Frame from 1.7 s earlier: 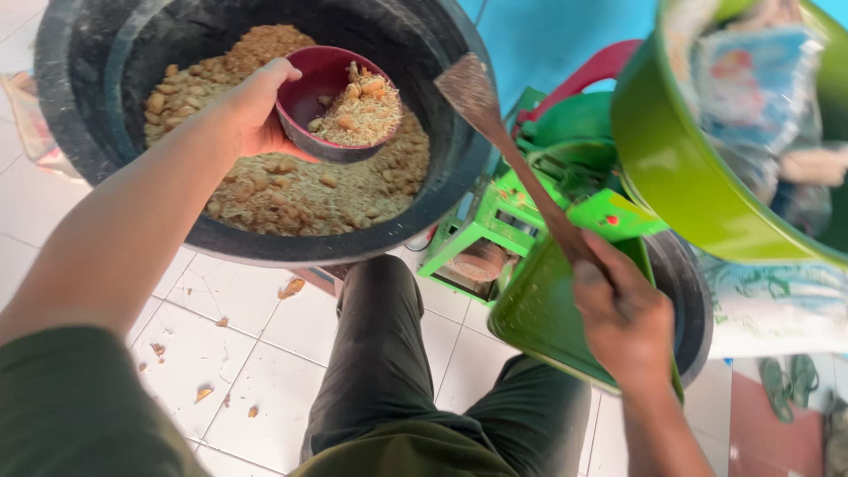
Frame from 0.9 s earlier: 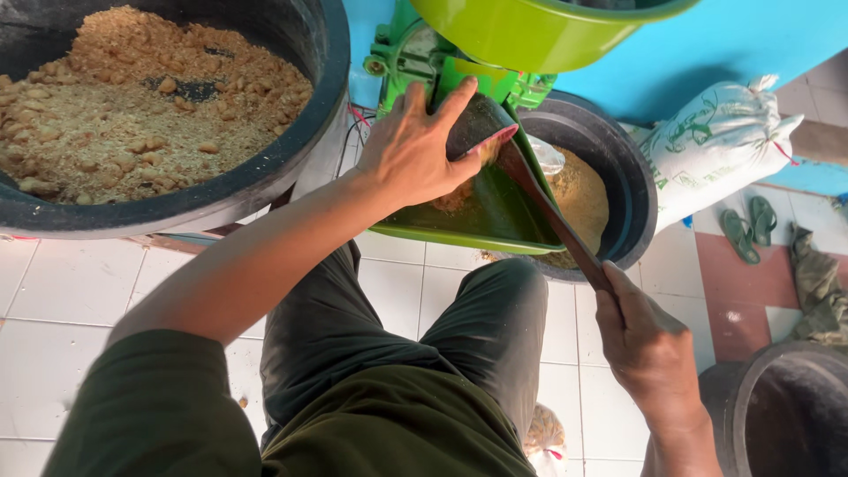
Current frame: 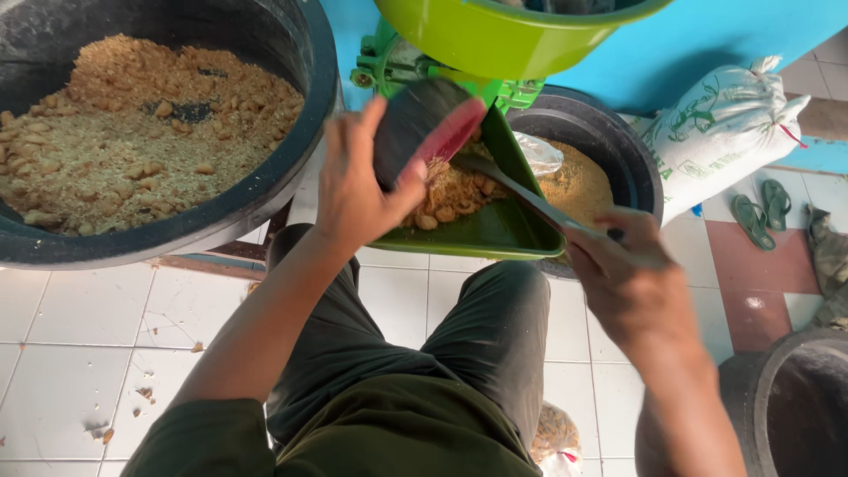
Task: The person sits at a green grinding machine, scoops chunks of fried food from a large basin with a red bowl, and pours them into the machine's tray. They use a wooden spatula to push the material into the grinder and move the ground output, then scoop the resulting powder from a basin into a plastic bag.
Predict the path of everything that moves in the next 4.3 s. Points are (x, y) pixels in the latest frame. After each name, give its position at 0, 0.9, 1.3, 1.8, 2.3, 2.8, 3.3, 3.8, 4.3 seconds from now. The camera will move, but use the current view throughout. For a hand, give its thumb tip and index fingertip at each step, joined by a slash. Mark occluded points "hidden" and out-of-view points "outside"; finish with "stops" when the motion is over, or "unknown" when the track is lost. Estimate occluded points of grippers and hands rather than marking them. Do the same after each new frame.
red and black bowl: (427, 133) (435, 152) (255, 84) (128, 156) (144, 138) (157, 130) (207, 124) stops
wooden spatula: (537, 203) (621, 276) (525, 201) (499, 182) (474, 176) (489, 186) (478, 177) (512, 199) (494, 195)
portion of fried food chunks and crumbs: (453, 192) (453, 192) (431, 169) (430, 164) (427, 167) (424, 166) (423, 164) (433, 153) (431, 157)
left hand: (415, 169)/(373, 105) (434, 226)/(384, 119) (194, 112)/(199, 109) (95, 133)/(101, 142) (124, 124)/(126, 126) (138, 112)/(142, 115) (279, 107)/(270, 96) (439, 205)/(422, 177) (435, 206)/(420, 178)
right hand: (566, 246)/(564, 224) (687, 324)/(715, 296) (558, 250)/(589, 244) (523, 208)/(554, 208) (496, 227)/(517, 224) (511, 223)/(533, 220) (508, 225)/(521, 217) (544, 237)/(565, 233) (519, 239)/(545, 239)

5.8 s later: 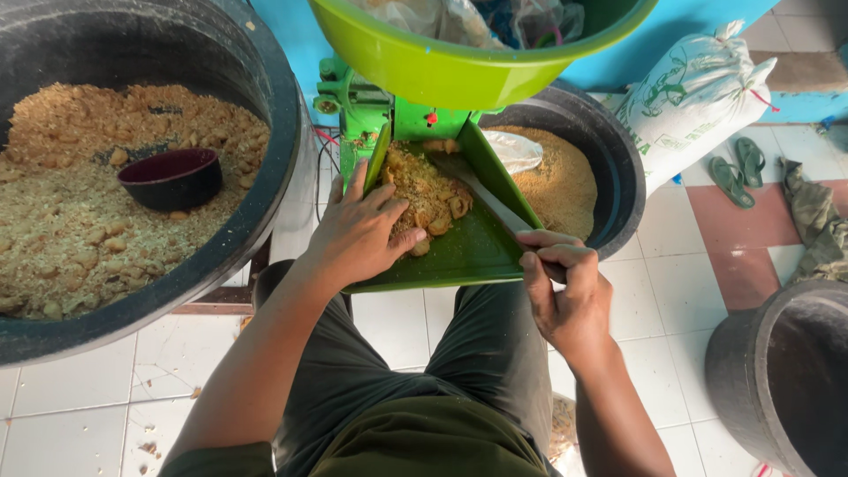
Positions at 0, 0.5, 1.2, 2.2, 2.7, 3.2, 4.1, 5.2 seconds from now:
wooden spatula: (497, 208) (506, 224) (457, 208) (522, 220) (520, 219) (487, 201) (458, 219) (469, 206)
left hand: (420, 238)/(400, 203) (422, 237)/(398, 208) (423, 234)/(398, 207) (426, 237)/(405, 204) (423, 236)/(407, 206) (420, 238)/(403, 208) (420, 233)/(395, 210) (403, 211)/(395, 207)
right hand: (536, 265)/(561, 261) (537, 253)/(565, 252) (479, 258)/(495, 252) (581, 266)/(597, 262) (561, 252)/(581, 248) (521, 256)/(529, 249) (481, 255)/(497, 246) (506, 254)/(525, 250)

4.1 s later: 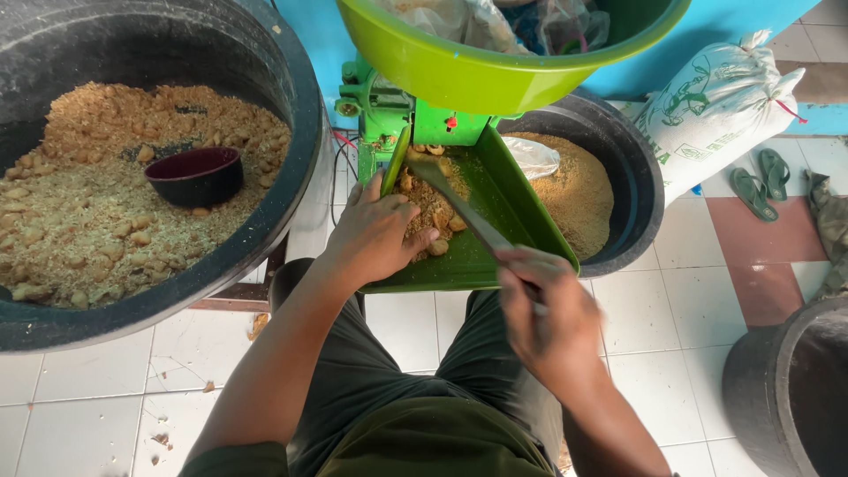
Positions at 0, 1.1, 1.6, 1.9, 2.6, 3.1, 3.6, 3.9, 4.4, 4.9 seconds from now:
wooden spatula: (474, 221) (486, 208) (555, 240) (556, 252) (505, 220) (486, 200) (481, 211) (479, 217) (469, 207) (500, 221)
portion of fried food chunks and crumbs: (432, 199) (435, 202) (431, 217) (417, 220) (436, 208) (434, 206) (432, 209) (430, 212) (431, 211) (434, 207)
left hand: (435, 235)/(410, 212) (418, 213)/(410, 209) (416, 180)/(405, 185) (418, 174)/(419, 177) (404, 202)/(411, 194) (401, 203)/(409, 201) (406, 202)/(411, 198) (405, 206)/(411, 200) stops
right hand: (497, 257)/(513, 249) (522, 257)/(541, 253) (602, 286)/(622, 285) (603, 301)/(625, 297) (533, 257)/(553, 253) (502, 244)/(515, 238) (505, 257)/(515, 250) (501, 261)/(518, 255) (486, 268)/(502, 262) (533, 271)/(547, 265)

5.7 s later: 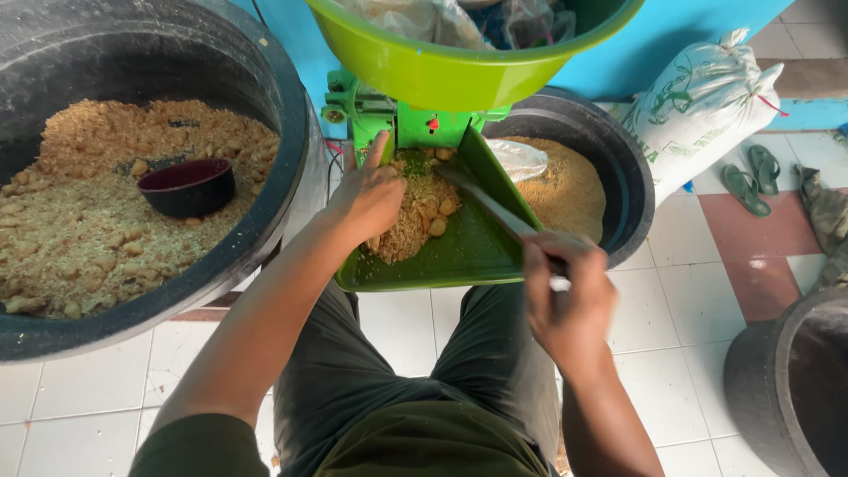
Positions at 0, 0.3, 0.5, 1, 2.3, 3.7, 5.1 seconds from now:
wooden spatula: (504, 217) (496, 214) (486, 200) (458, 215) (516, 224) (457, 197) (466, 203)
left hand: (381, 199)/(380, 204) (386, 206)/(403, 194) (388, 216)/(404, 208) (385, 247)/(398, 238) (431, 220)/(408, 217) (418, 233)/(401, 230) (411, 236)/(403, 232)
right hand: (525, 242)/(542, 237) (515, 238)/(527, 231) (508, 235)/(514, 227) (494, 275)/(506, 260) (556, 270)/(567, 258) (469, 243)/(478, 235) (484, 253)/(490, 245)

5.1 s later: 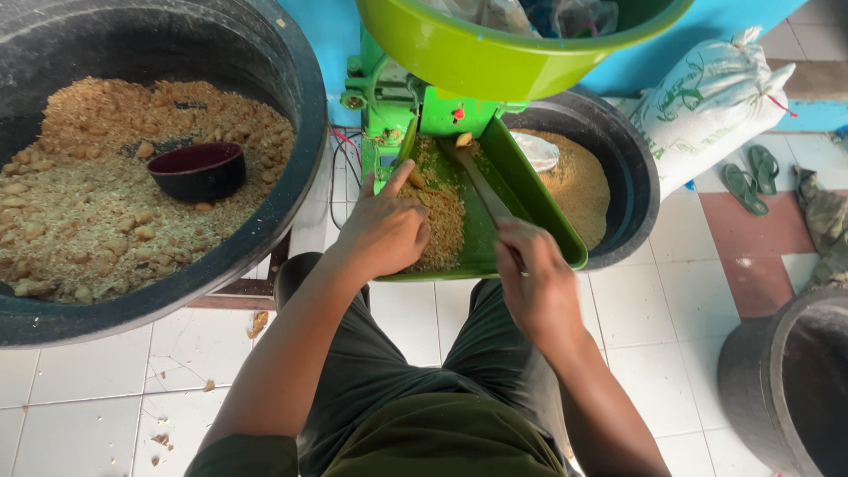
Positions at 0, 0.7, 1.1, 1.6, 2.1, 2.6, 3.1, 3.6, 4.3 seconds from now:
wooden spatula: (488, 196) (477, 216) (520, 224) (506, 194) (509, 244) (472, 195) (543, 218) (587, 274) (497, 270)
portion of fried food chunks and crumbs: (436, 216) (435, 223) (440, 223) (432, 226) (436, 236) (431, 220) stops
left hand: (425, 227)/(417, 222) (420, 224)/(410, 222) (415, 226)/(413, 218) (406, 189)/(417, 180) (399, 219)/(391, 220) (375, 241)/(373, 245) (392, 216)/(395, 226) (402, 202)/(416, 204) (403, 168)/(407, 161)
right hand: (503, 246)/(511, 238) (499, 258)/(512, 252) (562, 268)/(572, 258) (532, 244)/(534, 227) (559, 295)/(576, 285) (488, 250)/(502, 244) (587, 259)/(601, 252) (672, 325)/(699, 318) (535, 329)/(555, 320)

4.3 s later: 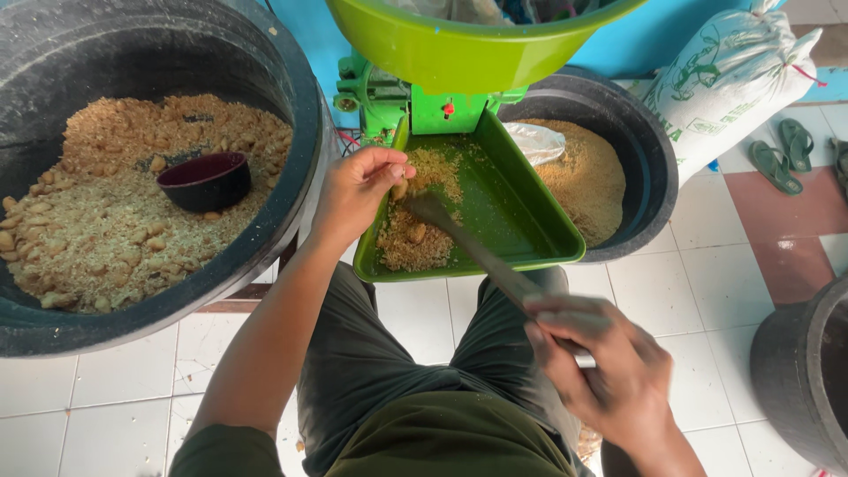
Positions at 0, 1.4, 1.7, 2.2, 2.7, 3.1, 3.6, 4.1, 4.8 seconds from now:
wooden spatula: (490, 265) (497, 186) (507, 198) (564, 238) (499, 218) (640, 242) (626, 249) (569, 235) (487, 186)
portion of fried food chunks and crumbs: (419, 221) (423, 220) (423, 219) (417, 223) (428, 206) (431, 187) (425, 173) (441, 163) (431, 170)
left hand: (400, 167)/(405, 160) (272, 430)/(262, 430) (290, 419)/(279, 413) (293, 298)/(286, 293) (380, 241)/(392, 235) (395, 247)/(392, 245) (429, 227)/(443, 226) (419, 216)/(432, 195) (440, 233)/(438, 214)
right hand: (532, 325)/(551, 315) (539, 233)/(555, 229) (546, 235)/(564, 236) (653, 282)/(683, 273) (541, 232)/(557, 216) (781, 263)/(756, 272) (833, 311)/(793, 316) (648, 291)/(658, 281) (510, 230)/(522, 220)

